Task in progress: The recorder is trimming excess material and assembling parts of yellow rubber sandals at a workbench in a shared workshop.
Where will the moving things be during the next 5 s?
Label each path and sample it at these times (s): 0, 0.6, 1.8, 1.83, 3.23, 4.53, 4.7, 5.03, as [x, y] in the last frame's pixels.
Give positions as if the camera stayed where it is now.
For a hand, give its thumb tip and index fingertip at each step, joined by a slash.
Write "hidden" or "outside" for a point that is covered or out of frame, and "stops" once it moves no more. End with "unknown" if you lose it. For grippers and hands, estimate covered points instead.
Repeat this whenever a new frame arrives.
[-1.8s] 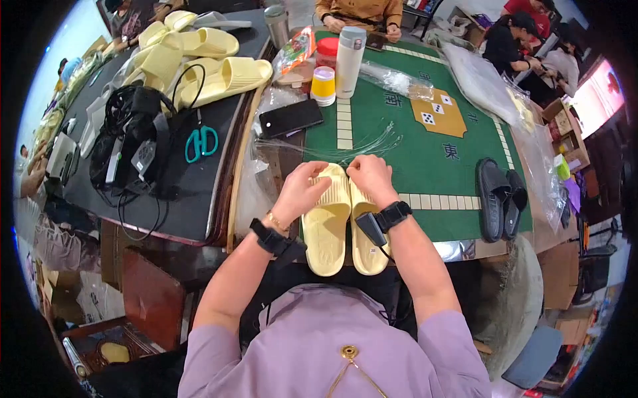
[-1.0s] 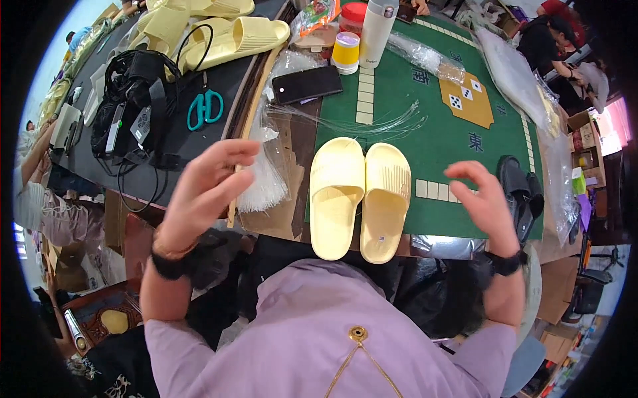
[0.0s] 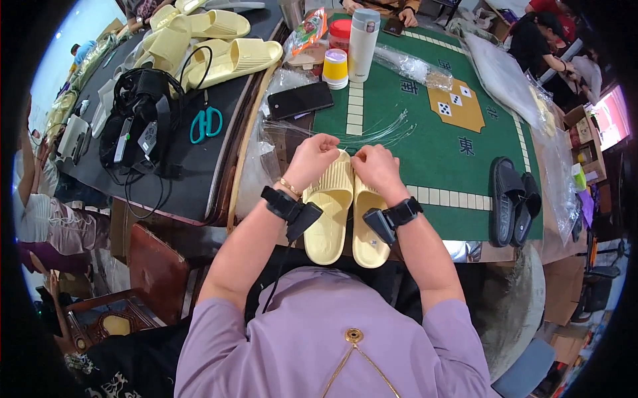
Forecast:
left hand: [337, 151]/[336, 144] [342, 155]/[340, 148] [340, 151]/[340, 149] [340, 152]/[340, 150] [346, 158]/[344, 158] [344, 158]/[341, 156] [342, 153]/[341, 153] [331, 141]/[337, 143]
right hand: [354, 161]/[358, 161] [354, 152]/[356, 153] [354, 152]/[353, 157] [353, 153]/[353, 157] [358, 153]/[358, 157] [358, 151]/[358, 154] [358, 149]/[357, 152] [377, 135]/[370, 136]

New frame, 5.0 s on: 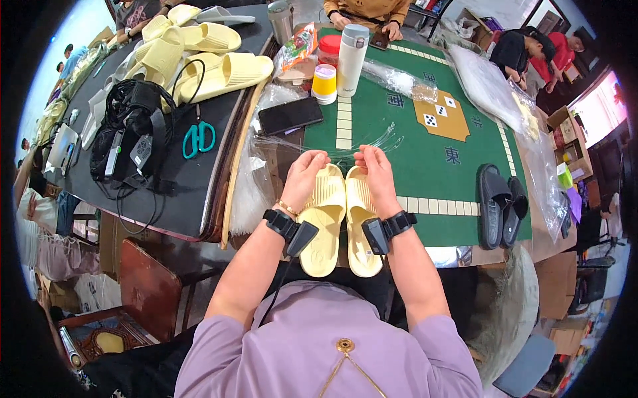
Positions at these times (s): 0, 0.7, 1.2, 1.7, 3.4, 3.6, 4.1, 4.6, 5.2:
left hand: [321, 155]/[327, 157] [322, 158]/[327, 160] [324, 163]/[327, 162] [325, 163]/[328, 163] [328, 165]/[328, 164] [332, 169]/[330, 168] [341, 173]/[337, 170] [337, 174]/[333, 163] [324, 169]/[326, 159]
right hand: [367, 148]/[359, 150] [368, 149]/[357, 152] [359, 154]/[354, 154] [357, 158]/[351, 156] unknown

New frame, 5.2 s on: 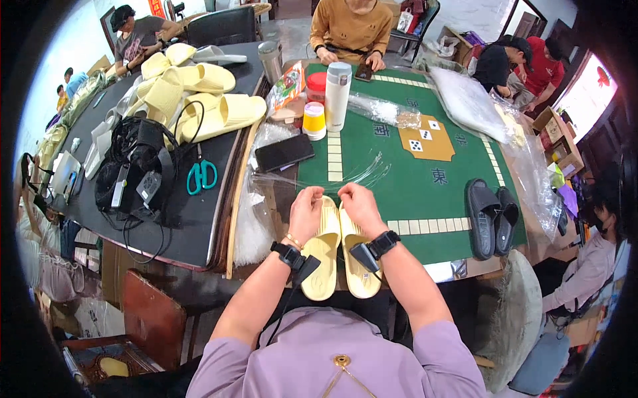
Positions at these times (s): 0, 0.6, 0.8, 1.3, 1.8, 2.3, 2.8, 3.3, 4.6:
left hand: [319, 201]/[320, 192] [324, 200]/[324, 193] [328, 201]/[325, 193] [330, 202]/[328, 200] [327, 203]/[327, 200] [327, 204]/[327, 202] [328, 205]/[326, 201] [328, 205]/[326, 202] [340, 212]/[329, 211]
right hand: [343, 194]/[341, 194] [345, 215]/[345, 212] [344, 201]/[344, 200] [336, 198]/[335, 198] [343, 193]/[342, 196] [339, 195]/[338, 190] [334, 200]/[336, 200] [336, 198]/[337, 199] [351, 176]/[351, 176]

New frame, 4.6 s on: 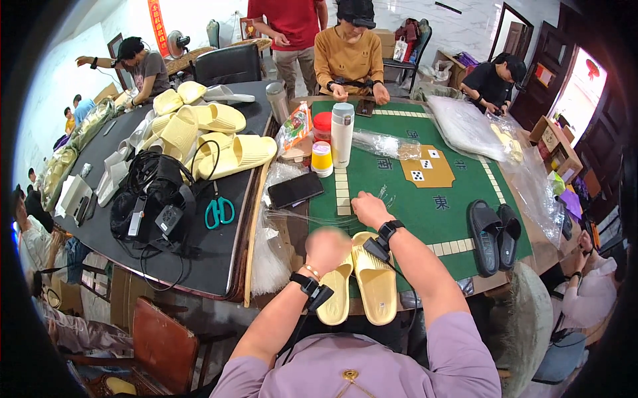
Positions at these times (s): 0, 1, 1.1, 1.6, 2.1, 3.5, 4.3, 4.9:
thin clear plastic tie: hidden hidden hidden hidden hidden [389, 163] [352, 284] [343, 337]
left hand: [350, 243]/[340, 243] [348, 241]/[340, 245] [348, 241]/[339, 245] [347, 240]/[340, 244] [348, 240]/[341, 242] [347, 239]/[341, 243] [323, 276]/[332, 276] [325, 310]/[316, 328]
right hand: [359, 209]/[359, 209] [362, 212]/[359, 209] [360, 211]/[359, 209] [359, 211]/[357, 208] [355, 212]/[357, 212] [392, 178]/[390, 179] [375, 295]/[376, 290] [374, 330]/[378, 327]

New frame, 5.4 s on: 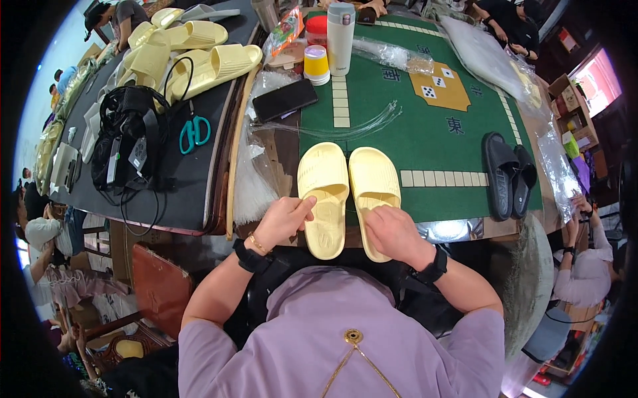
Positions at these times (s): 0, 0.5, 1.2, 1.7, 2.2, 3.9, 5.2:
thin clear plastic tie: [338, 221] [331, 207] [346, 194] [342, 159] [342, 160] stops
left hand: [315, 201]/[309, 223] [292, 172]/[288, 169] [303, 149]/[298, 136] [328, 154]/[326, 151] [334, 163]/[333, 160] [335, 165]/[333, 163] [333, 166]/[329, 164]
right hand: [372, 230]/[374, 227] [373, 212]/[372, 204] [386, 153]/[388, 154] [356, 147]/[352, 144] [350, 160]/[346, 153] [347, 162]/[345, 158] [343, 165]/[343, 161]

